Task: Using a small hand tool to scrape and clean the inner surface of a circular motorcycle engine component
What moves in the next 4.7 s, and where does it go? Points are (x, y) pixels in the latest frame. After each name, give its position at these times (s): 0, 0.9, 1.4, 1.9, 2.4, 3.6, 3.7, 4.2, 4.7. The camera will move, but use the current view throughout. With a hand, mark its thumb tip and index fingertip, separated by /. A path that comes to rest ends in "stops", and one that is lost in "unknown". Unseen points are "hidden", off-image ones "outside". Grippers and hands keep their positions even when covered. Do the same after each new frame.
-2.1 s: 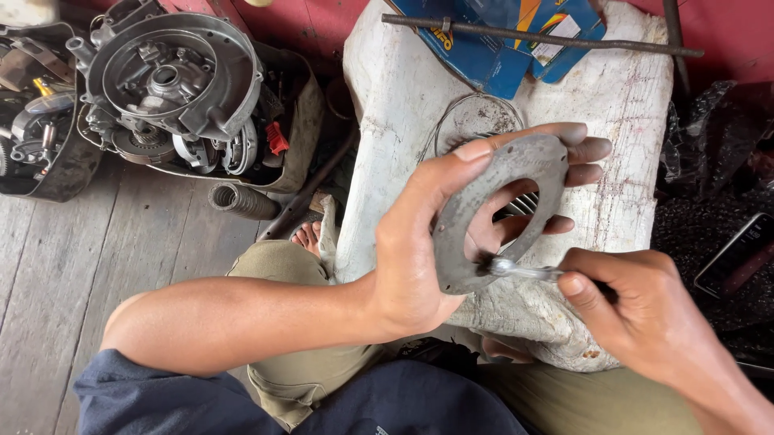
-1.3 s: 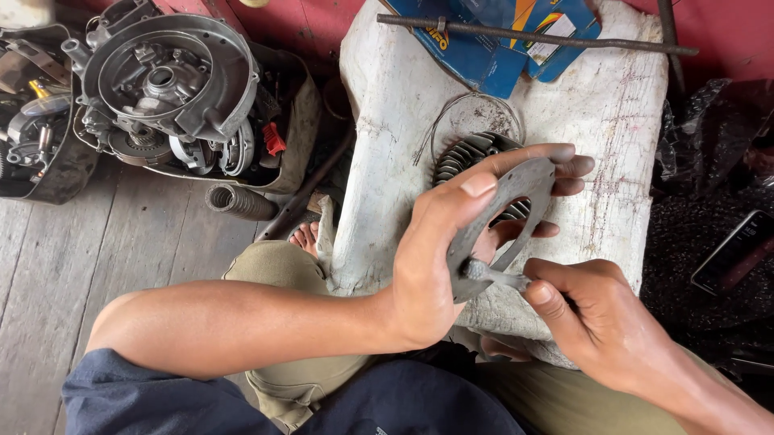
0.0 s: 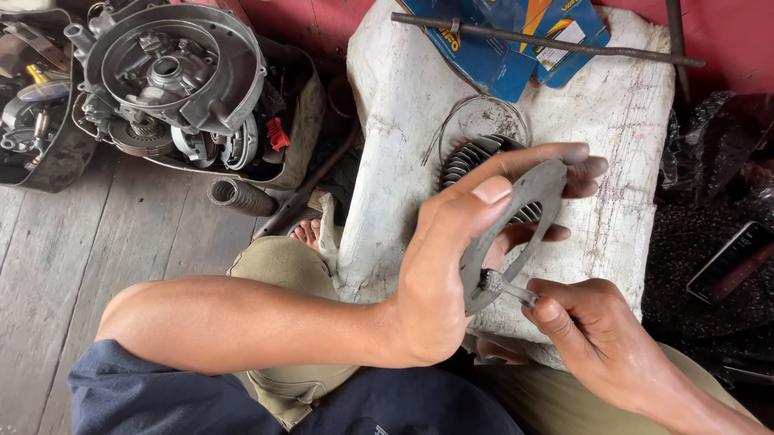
grey metal ring plate: (513, 233) (510, 236) (506, 231) (504, 232) (493, 210) (498, 202) (496, 198) (528, 256) (522, 253)
clear and blue toothbrush: (525, 296) (525, 291) (522, 292) (527, 292) (554, 272) (563, 252) (566, 244) (558, 265) (580, 247)
left hand: (498, 188)/(579, 153) (495, 173)/(572, 163) (490, 166)/(568, 157) (490, 164)/(567, 157) (471, 145)/(566, 124) (472, 151)/(564, 109) (473, 144)/(563, 110) (537, 199)/(598, 205) (542, 188)/(595, 207)
right hand: (535, 300)/(563, 339) (540, 299)/(569, 329) (539, 302)/(551, 341) (540, 299)/(560, 330) (572, 286)/(573, 309) (583, 265)/(578, 294) (584, 259)/(603, 297) (576, 279)/(573, 304) (601, 262)/(603, 289)

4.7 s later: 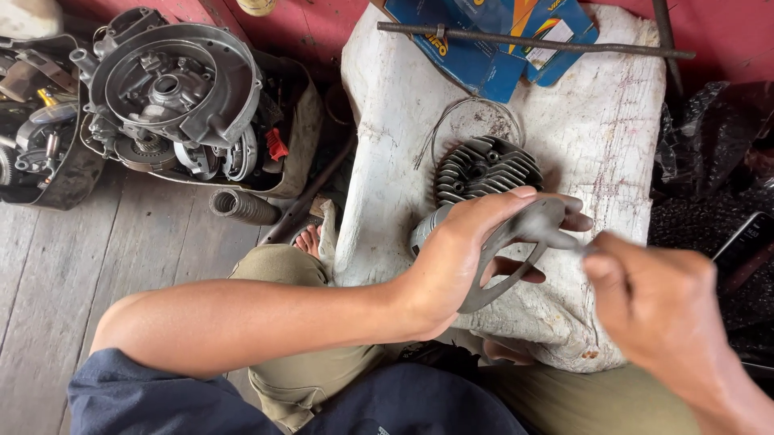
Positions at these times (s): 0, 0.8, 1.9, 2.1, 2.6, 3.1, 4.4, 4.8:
grey metal ring plate: (510, 254) (504, 233) (502, 254) (503, 262) (519, 249) (498, 256) (520, 261) (512, 251)
clear and blue toothbrush: (573, 245) (507, 300) (519, 307) (544, 276) (558, 281) (574, 234) (551, 280) (560, 263)
left hand: (526, 189)/(581, 206) (506, 173)/(566, 180) (511, 201)/(556, 198) (519, 207)/(565, 210) (540, 213)/(574, 213) (502, 200)/(569, 207) (523, 228)/(573, 254) (520, 211)/(555, 237)
right hand: (593, 260)/(599, 287) (530, 309)/(536, 307) (537, 312)/(539, 304) (564, 291)/(574, 294) (575, 290)/(596, 293) (593, 247)/(603, 277) (570, 293)/(578, 298) (574, 281)/(581, 295)

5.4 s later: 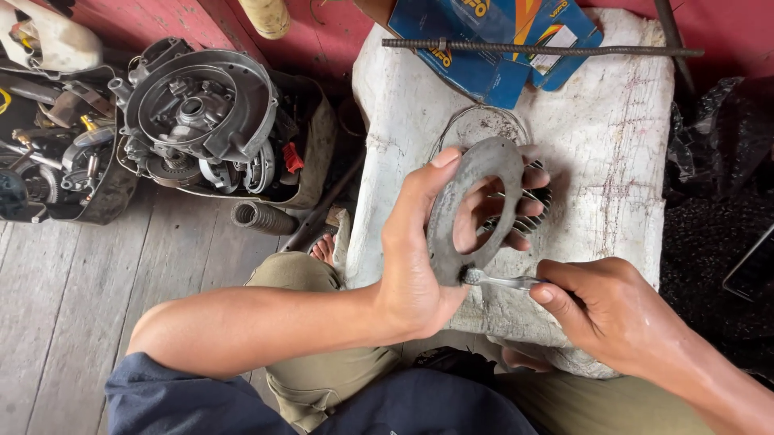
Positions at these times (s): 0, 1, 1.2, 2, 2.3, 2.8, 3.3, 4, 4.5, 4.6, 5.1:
grey metal ring plate: (475, 210) (446, 213) (468, 233) (456, 240) (446, 230) (458, 244) (463, 237) (460, 203) (466, 213) (463, 211) (457, 207)
clear and blue toothbrush: (518, 283) (505, 303) (496, 306) (495, 319) (504, 318) (496, 323) (502, 310) (557, 253) (517, 303) (550, 254) (519, 283)
left hand: (451, 155)/(533, 162) (401, 168)/(491, 141) (437, 191)/(517, 171) (416, 199)/(504, 166) (407, 189)/(493, 159) (426, 217)/(511, 176) (432, 188)/(513, 176) (406, 162)/(525, 129) (419, 181)/(538, 141) (412, 184)/(517, 145) (411, 157)/(515, 127)
right hand: (537, 291)/(562, 311) (518, 309)/(532, 333) (508, 311)/(524, 338) (504, 329)/(501, 346) (518, 329)/(532, 353) (502, 327)/(510, 353) (513, 322)/(543, 354) (577, 271)/(603, 322) (532, 314)/(547, 338) (570, 271)/(616, 315) (538, 296)/(550, 337)

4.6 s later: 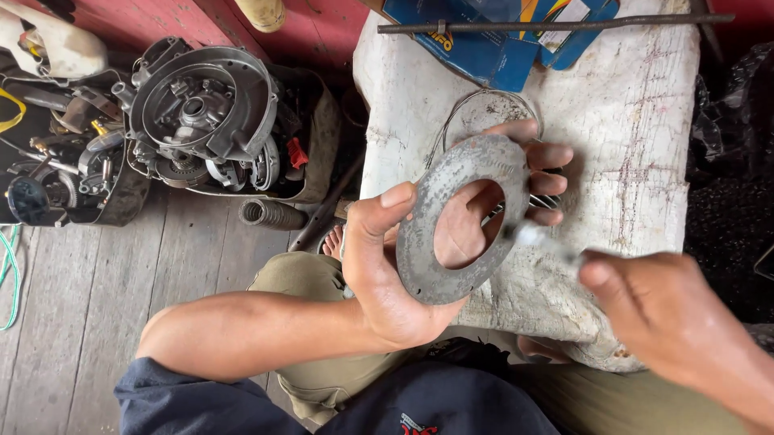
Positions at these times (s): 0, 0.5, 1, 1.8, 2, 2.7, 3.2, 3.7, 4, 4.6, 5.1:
grey metal ring plate: (463, 219) (458, 213) (489, 239) (501, 244) (499, 241) (508, 257) (511, 263) (521, 293) (520, 295) (547, 247) (513, 271)
clear and blue toothbrush: (564, 251) (531, 281) (573, 214) (579, 212) (571, 216) (546, 273) (582, 247) (565, 302) (565, 301) (578, 253) (550, 280)
left hand: (408, 192)/(520, 145) (405, 164)/(520, 124) (459, 206)/(528, 156) (448, 162)/(557, 181) (474, 173)/(559, 171) (506, 202)/(579, 187) (516, 205)/(583, 198) (556, 259)/(573, 293) (558, 260)/(567, 301) (557, 162)/(643, 196) (507, 199)/(594, 212)
right hand: (586, 269)/(635, 315) (551, 295)/(565, 337) (537, 262)/(549, 288) (576, 242)/(569, 250) (593, 243)/(584, 285) (564, 287)/(576, 312) (603, 260)/(618, 279) (581, 305)/(575, 279) (583, 306)/(586, 278) (616, 274)/(606, 274) (568, 301)/(584, 295)

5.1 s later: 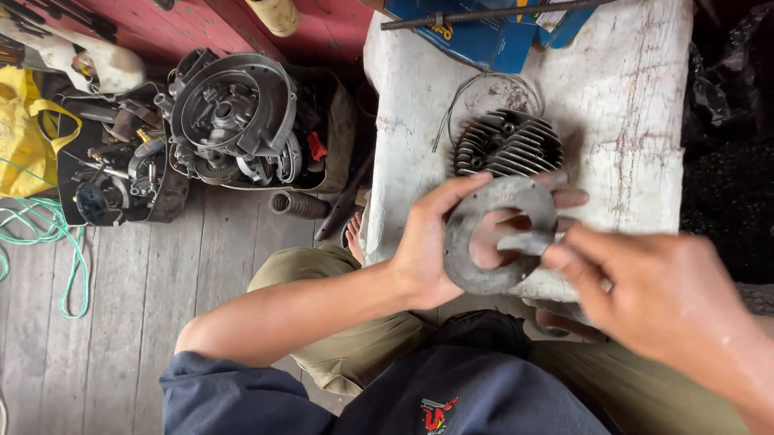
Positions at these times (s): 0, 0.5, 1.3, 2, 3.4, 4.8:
grey metal ring plate: (499, 234) (498, 235) (501, 224) (499, 226) (499, 230) (499, 209)
clear and blue toothbrush: (541, 244) (551, 239) (556, 227) (541, 267) (559, 220) (562, 203)
left hand: (489, 173)/(569, 180) (490, 177)/(560, 183) (496, 168)/(566, 176) (488, 171)/(558, 177) (489, 175)/(558, 180) (491, 148)/(562, 155)
right hand: (555, 261)/(572, 256) (582, 251)/(599, 261) (587, 240)/(608, 263) (556, 274)/(568, 279) (589, 233)/(608, 254) (582, 218)/(599, 229)

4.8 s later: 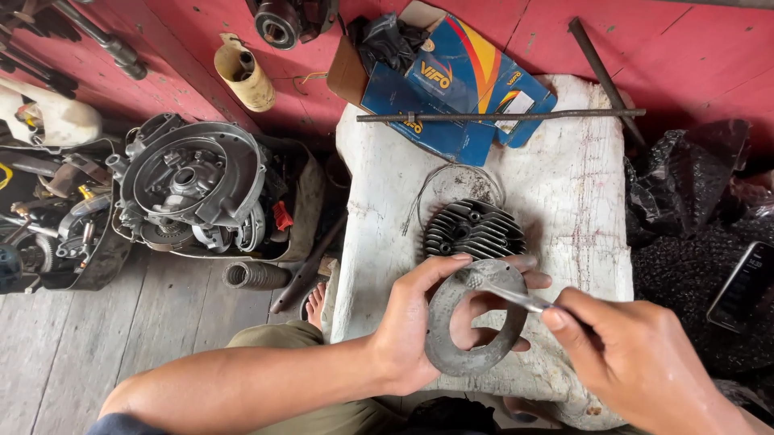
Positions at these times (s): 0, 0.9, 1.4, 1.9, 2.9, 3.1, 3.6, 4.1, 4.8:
grey metal ring plate: (475, 317) (483, 294) (524, 344) (468, 338) (543, 411) (575, 405) (589, 327) (527, 302) (514, 309)
clear and blue toothbrush: (532, 302) (515, 291) (547, 281) (577, 272) (585, 323) (618, 333) (626, 279) (572, 279) (559, 283)
left hand: (467, 255)/(533, 264) (468, 235)/(540, 237) (541, 311)/(540, 300) (443, 256)/(499, 289) (507, 351)/(610, 351) (531, 341)/(603, 379) (569, 247)/(657, 268) (503, 211)/(600, 247) (489, 223)/(576, 252)
right hand: (553, 320)/(568, 330) (544, 310)/(562, 326) (661, 325)/(647, 314) (602, 317)/(605, 353) (615, 367)/(618, 374) (647, 373)/(643, 387) (656, 318)/(641, 339) (587, 302)/(591, 313) (578, 302)/(586, 327)

